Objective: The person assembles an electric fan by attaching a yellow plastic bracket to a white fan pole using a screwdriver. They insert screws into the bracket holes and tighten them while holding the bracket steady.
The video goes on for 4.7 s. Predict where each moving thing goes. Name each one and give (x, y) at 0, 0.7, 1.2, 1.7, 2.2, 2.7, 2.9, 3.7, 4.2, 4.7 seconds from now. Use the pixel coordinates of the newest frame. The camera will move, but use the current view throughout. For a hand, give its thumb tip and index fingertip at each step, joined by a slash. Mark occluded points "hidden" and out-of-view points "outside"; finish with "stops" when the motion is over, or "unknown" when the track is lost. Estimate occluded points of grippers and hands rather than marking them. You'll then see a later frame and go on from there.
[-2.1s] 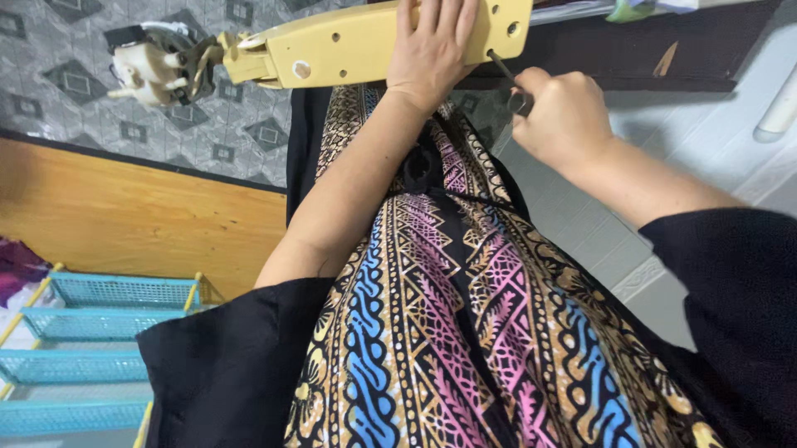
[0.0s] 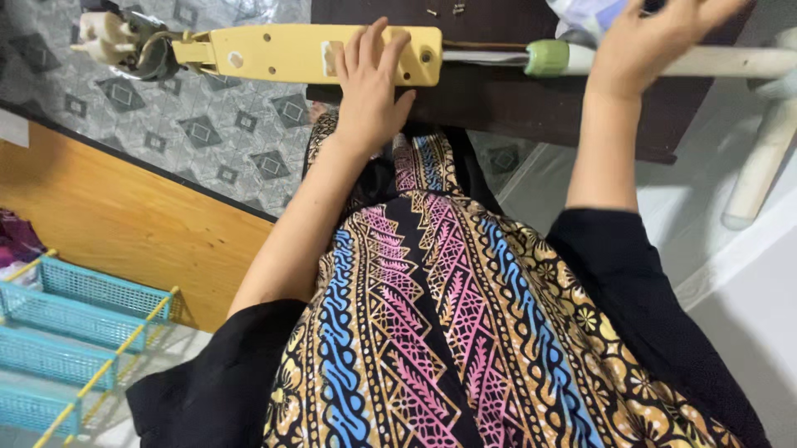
black-handled screwdriver: hidden (425, 60) (373, 56) (348, 106) (347, 96) (327, 91) (330, 90) (336, 92) (339, 69) (333, 70)
yellow plastic fan bracket: (311, 53) (323, 47) (323, 47) (301, 45) (329, 44) (341, 42) (338, 40) (345, 37) (355, 35) (363, 38)
purple and white striped cloth: (588, 15) outside stops
left hand: (408, 96)/(403, 33) (413, 44)/(432, 42) (365, 37)/(389, 29) (347, 84)/(347, 81) (345, 73)/(338, 66) (315, 55)/(318, 66) (321, 53)/(320, 67) (334, 54)/(333, 73) (349, 41)/(342, 59) (353, 46)/(343, 63)
right hand: outside (439, 97)/(444, 79) outside (388, 77)/(365, 3) (380, 65)/(360, 5) (377, 76)/(353, 1) (368, 69)/(340, 0) (376, 47)/(361, 13) (389, 17)/(387, 7) outside

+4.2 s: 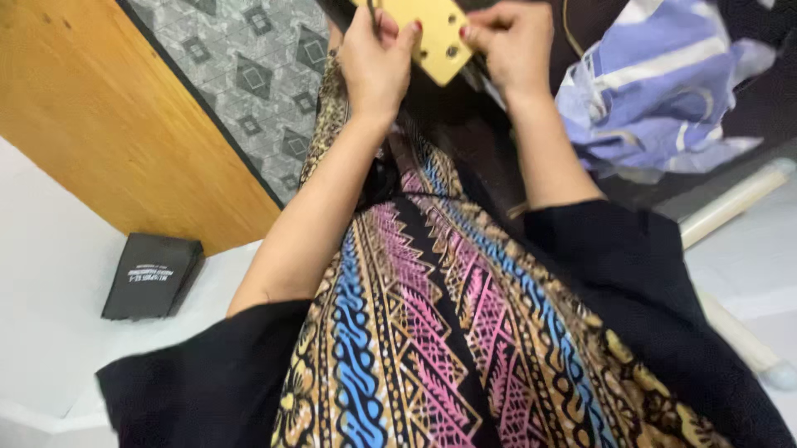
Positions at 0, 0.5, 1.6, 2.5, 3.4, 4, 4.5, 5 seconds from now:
black-handled screwdriver: (379, 35) (362, 18) (405, 27) (414, 26) (415, 26) (411, 27) (412, 30) (403, 39)
yellow plastic fan bracket: (430, 30) (428, 32) (444, 41) (435, 33) (420, 21) (422, 21) (424, 26) (401, 25)
small metal screw: (488, 33) (488, 33) (463, 22) (461, 36) (460, 37) (463, 28) (461, 31) (453, 49)
left hand: (411, 18)/(389, 28) (403, 15)/(379, 21) (420, 17)/(427, 16) (427, 22)/(438, 21) (429, 22)/(440, 22) (426, 23)/(437, 22) (425, 26)/(437, 23) (419, 32)/(430, 28)
right hand: (461, 28)/(466, 15) (522, 24)/(527, 16) (469, 23)/(476, 20) (460, 38)/(472, 35) (461, 33)/(474, 29) (475, 28)/(474, 21) (466, 28)/(476, 27) (462, 27)/(471, 26)

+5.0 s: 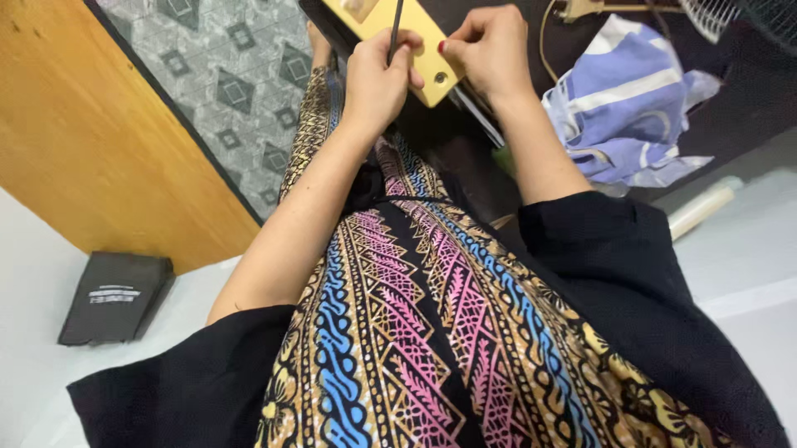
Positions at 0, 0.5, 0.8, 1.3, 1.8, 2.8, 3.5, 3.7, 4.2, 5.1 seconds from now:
black-handled screwdriver: (394, 47) (385, 71) (390, 119) (430, 153) (424, 154) (409, 129) (410, 143) (408, 139) (416, 156) (464, 125)
yellow plastic fan bracket: (392, 31) (406, 67) (406, 67) (361, 54) (341, 33) outside outside outside (314, 7) (312, 14)
small metal screw: (440, 58) (431, 81) (431, 81) (431, 81) (431, 81) (431, 81) (431, 81) (431, 81) (431, 81) hidden
left hand: (409, 42)/(420, 39) (384, 25)/(399, 40) (379, 84)/(395, 89) (384, 111)/(405, 71) (400, 108)/(437, 49) (394, 105)/(434, 50) (395, 88)/(436, 47) (396, 75)/(434, 47) (395, 91)/(439, 53) (382, 96)/(438, 57)
right hand: (450, 39)/(459, 38) (467, 87)/(462, 61) (393, 159)/(410, 119) (433, 160)/(442, 167) (425, 160)/(433, 171) (407, 166)/(417, 166) (411, 170)/(417, 172) (409, 166)/(413, 166) (417, 172)/(423, 170) (463, 133)/(467, 132)

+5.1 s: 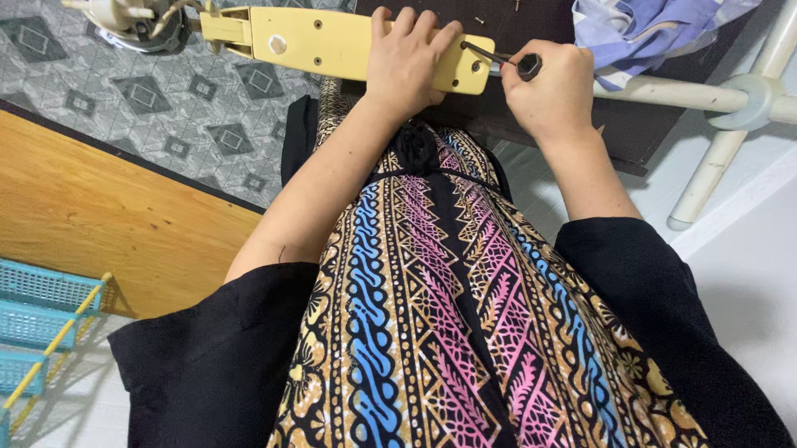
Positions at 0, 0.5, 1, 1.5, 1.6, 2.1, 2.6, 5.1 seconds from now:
black-handled screwdriver: (506, 60) (503, 61) (501, 58) (499, 61) (499, 60) (497, 62) (496, 62) (481, 16)
yellow plastic fan bracket: (349, 46) (347, 49) (347, 49) (345, 52) (344, 51) (344, 53) (345, 51) (367, 44)
left hand: (430, 90)/(456, 25) (429, 91)/(455, 26) (431, 89)/(455, 25) (426, 95)/(450, 28) (427, 96)/(450, 28) (426, 95)/(449, 28) (427, 95)/(450, 28) (482, 37)/(469, 32)
right hand: (508, 66)/(513, 64) (509, 67)/(513, 67) (510, 64)/(511, 64) (507, 66)/(511, 70) (507, 67)/(511, 70) (507, 67)/(510, 71) (505, 67)/(509, 71) (520, 14)/outside

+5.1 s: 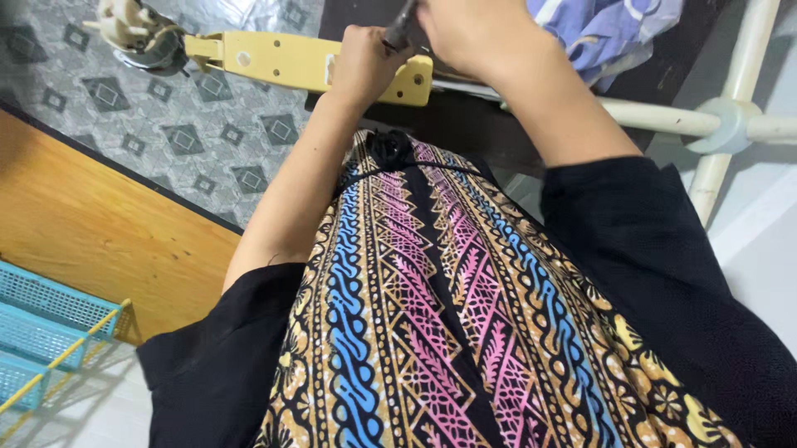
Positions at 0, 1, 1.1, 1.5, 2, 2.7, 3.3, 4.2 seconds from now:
left hand: (410, 51)/(399, 47) (409, 40)/(400, 21) (402, 38)/(396, 18) (397, 46)/(390, 17) (389, 58)/(387, 28) (389, 33)/outside (379, 36)/outside (410, 40)/outside
right hand: (420, 20)/(419, 7) (404, 4)/outside (409, 14)/(425, 7) (407, 51)/(387, 5) (395, 11)/outside (425, 16)/(416, 9) (384, 157)/(366, 117) (416, 245)/(373, 134)

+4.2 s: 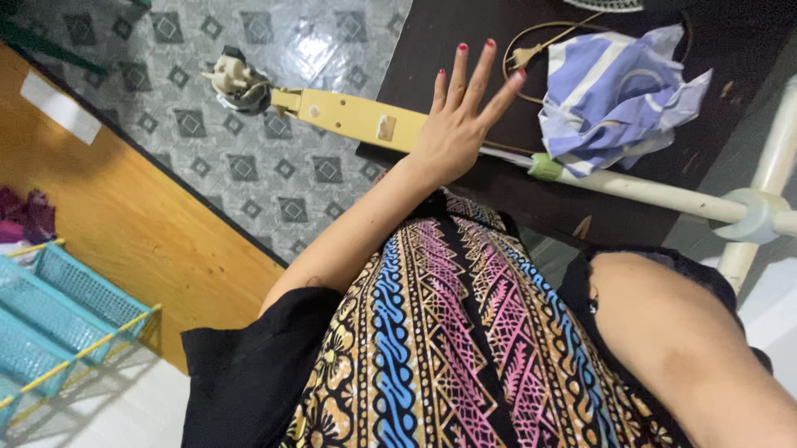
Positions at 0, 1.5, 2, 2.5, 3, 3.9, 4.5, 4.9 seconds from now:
left hand: (465, 118)/(520, 76) (479, 129)/(483, 79) (462, 117)/(468, 77) (486, 128)/(477, 70) (480, 123)/(486, 78) (480, 135)/(470, 48) (454, 102)/(461, 77) (456, 92)/(428, 48)
right hand: (463, 286)/(442, 192) (531, 52)/(458, 31) (522, 49)/(454, 35) (520, 52)/(456, 44) (518, 48)/(457, 41) (470, 110)/(479, 67) (462, 96)/(469, 50) (456, 106)/(462, 71)

